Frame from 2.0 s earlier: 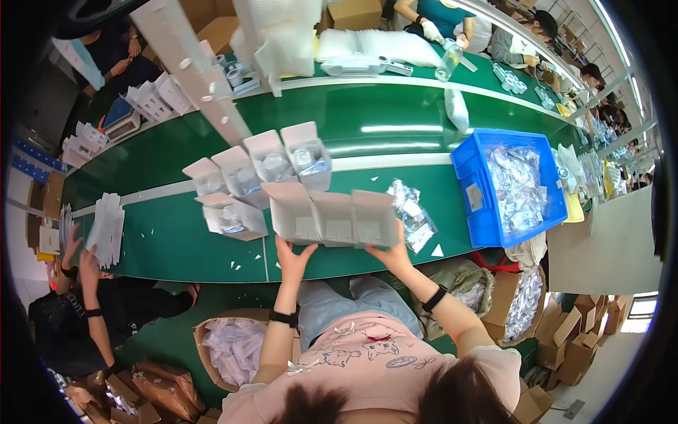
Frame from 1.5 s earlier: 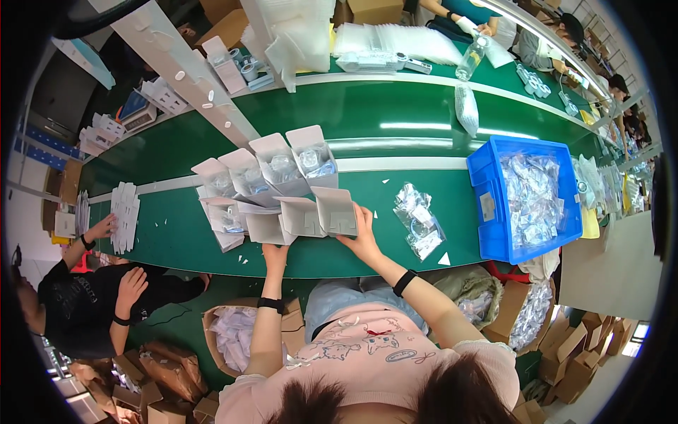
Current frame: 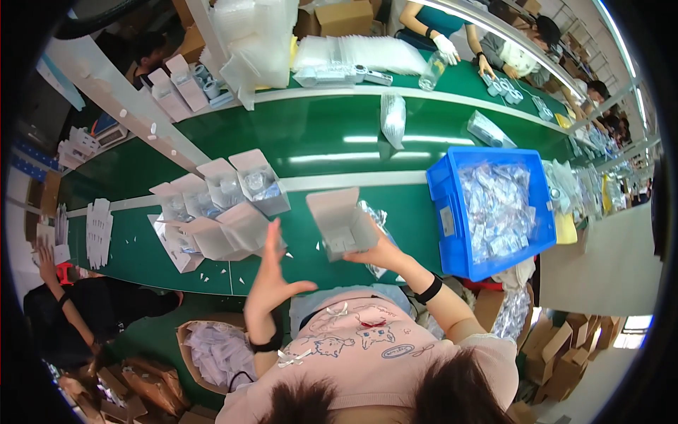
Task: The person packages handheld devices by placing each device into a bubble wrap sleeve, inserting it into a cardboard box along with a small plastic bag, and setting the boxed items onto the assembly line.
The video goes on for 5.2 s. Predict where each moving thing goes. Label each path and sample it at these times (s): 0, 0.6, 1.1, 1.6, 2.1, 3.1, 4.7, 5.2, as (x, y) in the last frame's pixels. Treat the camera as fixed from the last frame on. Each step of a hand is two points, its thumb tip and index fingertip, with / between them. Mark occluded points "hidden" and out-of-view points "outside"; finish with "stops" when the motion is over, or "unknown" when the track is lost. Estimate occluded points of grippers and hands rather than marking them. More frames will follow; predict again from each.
white cardboard box: (344, 225) (348, 194) (343, 196) (348, 222) (347, 236) (335, 286) (323, 244) (323, 245)
bubble-wrapped handheld device: (393, 119) (374, 117) (375, 138) (376, 194) (355, 233) (341, 283) (326, 240) (323, 239)
left hand: (312, 284)/(273, 228) (347, 256)/(330, 211) (350, 251)/(329, 216) (358, 246)/(333, 223) (352, 259)/(329, 237) (335, 307)/(309, 293) (319, 246)/(314, 244) (318, 246)/(313, 245)
right hand: (346, 256)/(348, 215) (373, 115)/(390, 100) (380, 138)/(386, 132) (386, 196)/(428, 182) (375, 234)/(369, 215) (328, 250)/(325, 224) (348, 270)/(341, 262) (346, 271)/(336, 254)

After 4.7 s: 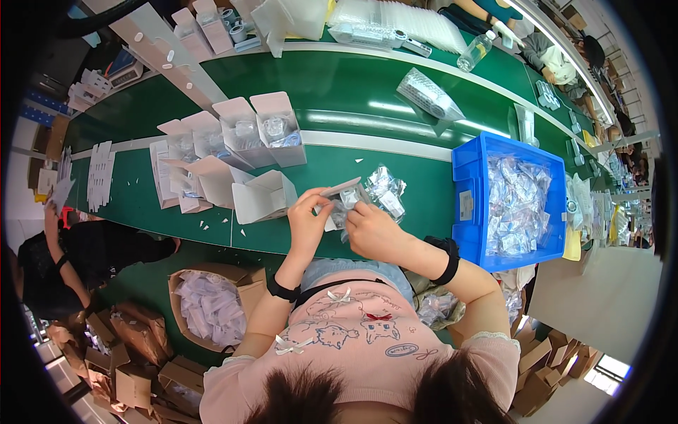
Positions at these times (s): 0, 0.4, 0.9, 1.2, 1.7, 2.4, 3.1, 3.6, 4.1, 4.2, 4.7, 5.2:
white cardboard box: (344, 201) (344, 203) (343, 202) (320, 187) (269, 170) stops
white cardboard box: (265, 196) (265, 196) (263, 196) (238, 240) (325, 245) (352, 190) (373, 187) (364, 173) (339, 197) (340, 201) (353, 198) (349, 198)
bubble-wrapped handheld device: (349, 197) (345, 196) (346, 198) (324, 183) (272, 167) stops
bubble-wrapped handheld device: (429, 98) (429, 98) (429, 98) (429, 98) (429, 98) (354, 72) (454, 154) (438, 168) (344, 206) (342, 206) (356, 207) (347, 207)
small plastic accessory bag: (341, 215) (344, 214) (351, 214) (328, 204) (265, 187) stops
small plastic accessory bag: hidden hidden hidden hidden hidden hidden hidden hidden (396, 213) (390, 211) (412, 202) (358, 203)
left hand: (331, 205)/(327, 203) (331, 206)/(326, 203) (278, 218)/(256, 209) (266, 250)/(249, 242) (306, 252)/(305, 231) (335, 222)/(329, 186) (370, 216)/(358, 186) (368, 200)/(347, 183) (345, 219)/(315, 203) (345, 221)/(315, 201) (339, 207)/(334, 201) (329, 201)/(324, 190)
right hand: (358, 236)/(353, 227) (355, 237)/(348, 217) (351, 221)/(358, 183) (320, 218)/(327, 178) (321, 191)/(318, 164) (353, 92)/(354, 72) (448, 145)/(465, 132) (420, 155)/(444, 155) (384, 207)/(394, 188) (391, 206)/(398, 188) (399, 205)/(415, 185) (363, 205)/(360, 191)

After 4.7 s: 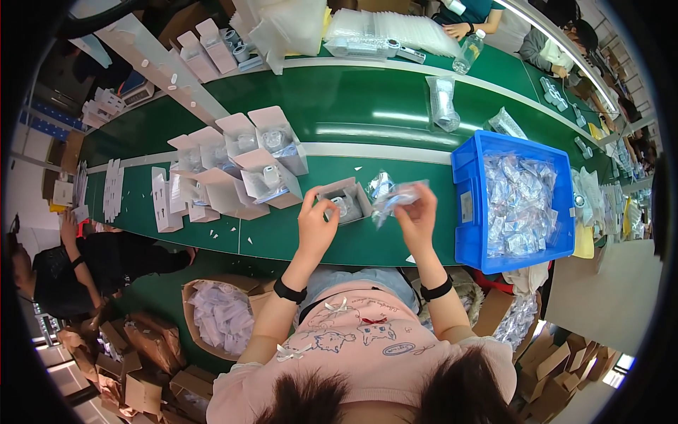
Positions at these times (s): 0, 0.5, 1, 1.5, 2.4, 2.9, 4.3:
white cardboard box: (269, 178) (269, 178) (268, 178) (242, 180) stops
white cardboard box: (344, 201) (341, 201) (347, 203) (317, 172) (307, 173) (280, 179) (280, 179)
white cardboard box: (231, 193) (231, 193) (231, 193) (231, 193) (234, 191) (215, 231) (356, 163)
bubble-wrapped handheld device: (271, 176) (271, 176) (272, 178) (249, 180) stops
bubble-wrapped handheld device: (341, 207) (336, 206) (338, 207) (310, 179) (303, 178) (281, 182) (281, 182)
small plastic accessory bag: (396, 200) (351, 205) (356, 206) (327, 181) (317, 181) (295, 185) (295, 185)
left hand: (338, 212)/(333, 207) (327, 207)/(321, 197) (286, 203)/(283, 196) (265, 221)/(260, 211) (255, 217)/(213, 212) (246, 247)/(236, 251) (370, 208)/(349, 183)
right hand: (394, 208)/(408, 188) (360, 210)/(357, 197) (355, 228)/(361, 191) (320, 206)/(330, 175) (307, 210)/(321, 182) (376, 140)/(384, 121) (352, 180)/(360, 173)

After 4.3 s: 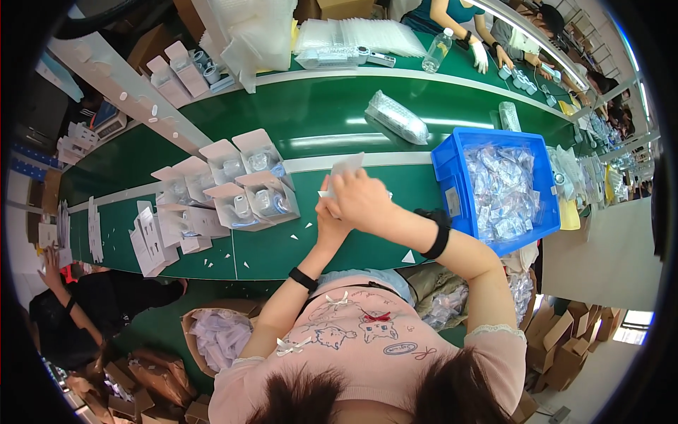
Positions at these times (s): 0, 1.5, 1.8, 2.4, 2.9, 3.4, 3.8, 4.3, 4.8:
white cardboard box: (344, 175) (335, 213) (304, 194) (279, 200) stops
bubble-wrapped handheld device: hidden (340, 213) (315, 197) (312, 187) hidden hidden hidden hidden hidden
bunch of white printed boxes: (157, 235) (157, 235) (157, 235) (151, 240) (166, 225) (165, 226) (128, 241) (296, 222) (519, 217)
small plastic accessory bag: hidden (341, 226) (317, 210) (317, 200) hidden hidden hidden hidden hidden
left hand: (359, 215)/(337, 194) (246, 246)/(237, 242) (226, 272)/(218, 268) (154, 267)/(138, 263) (172, 260)/(169, 236) (138, 244)/(134, 241) (107, 282)/(105, 275) (158, 274)/(140, 229) (500, 184)/(500, 173)
right hand: (343, 192)/(350, 184) (339, 236)/(347, 201) (319, 223)/(321, 186) (306, 257)/(311, 231) (211, 245)/(226, 237) (189, 238)/(203, 214) (152, 273)/(154, 234) (379, 300)/(432, 245) (538, 251)/(536, 229)

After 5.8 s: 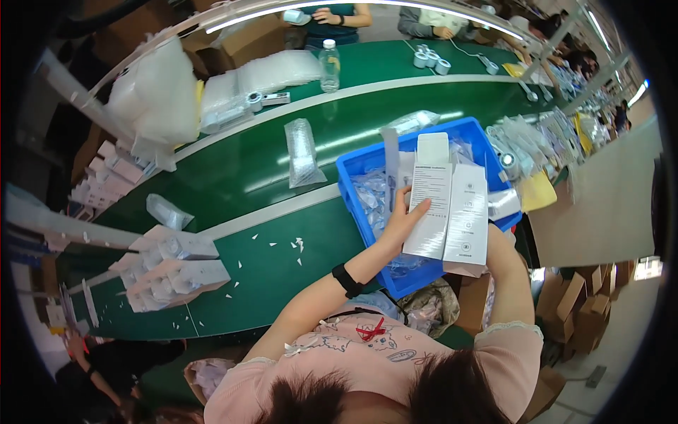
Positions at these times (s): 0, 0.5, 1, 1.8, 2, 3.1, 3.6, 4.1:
bubble-wrapped handheld device: (168, 212) (168, 212) (145, 216) (298, 186) (349, 227) (358, 218) stops
bubble-wrapped handheld device: (303, 152) (303, 152) (303, 152) (289, 166) (327, 206) (340, 229) (239, 244) (244, 271)
bunch of white printed boxes: (413, 175) (435, 198) (435, 198) (435, 198) (435, 198) (435, 198) (435, 198) (441, 202)
white cardboard box: (448, 207) (295, 231) (251, 312) (273, 287) (270, 282) (264, 244) (256, 258) (243, 265)
left hand: (431, 204)/(413, 188) (300, 283)/(265, 235) (258, 333)/(242, 307) (274, 310)/(261, 277) (266, 312)/(242, 278) (275, 267)/(250, 250) (273, 271)/(244, 262) (251, 281)/(223, 265)
right hand: (468, 245)/(460, 237) (438, 153)/(429, 147) (162, 212)/(151, 228) (290, 166)/(281, 168) (326, 213)/(318, 215) (340, 232)/(362, 199) (251, 260)/(250, 235) (397, 222)/(400, 211)

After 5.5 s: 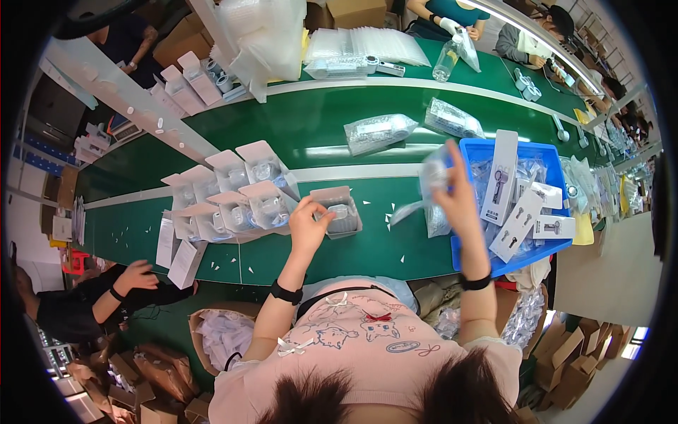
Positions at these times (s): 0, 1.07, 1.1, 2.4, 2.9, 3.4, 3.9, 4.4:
bubble-wrapped handheld device: (338, 215) (335, 204) (332, 201) (269, 58) (269, 58) (269, 58) hidden hidden
bubble-wrapped handheld device: (379, 132) (379, 132) (379, 132) (333, 151) (374, 212) stops
bubble-wrapped handheld device: (453, 119) (453, 119) (453, 119) (453, 119) (382, 115) (392, 160) stops
white cardboard box: (337, 212) (334, 200) (331, 199) (269, 61) stops
white cardboard box: (265, 167) (265, 167) (265, 167) (265, 167) (265, 167) (265, 167) (351, 109) (424, 76)
white cardboard box: (231, 174) (231, 174) (231, 174) (237, 182) (237, 182) (235, 182) (268, 149) (337, 110)
small plastic accessory bag: (434, 175) (343, 220) (341, 216) hidden hidden hidden hidden hidden
left hand: (332, 216)/(323, 214) (246, 172)/(235, 152) (239, 167)/(230, 147) (248, 164)/(250, 158) (244, 166)/(248, 158) (230, 167)/(234, 162) (252, 136)/(258, 130) (318, 93)/(321, 89)
right hand: (440, 189)/(450, 146) (340, 232)/(346, 195) (340, 229)/(345, 193) (327, 170)/(319, 150) (386, 135)/(382, 111) (312, 185)/(292, 142) (357, 141)/(370, 105) (414, 96)/(441, 78)

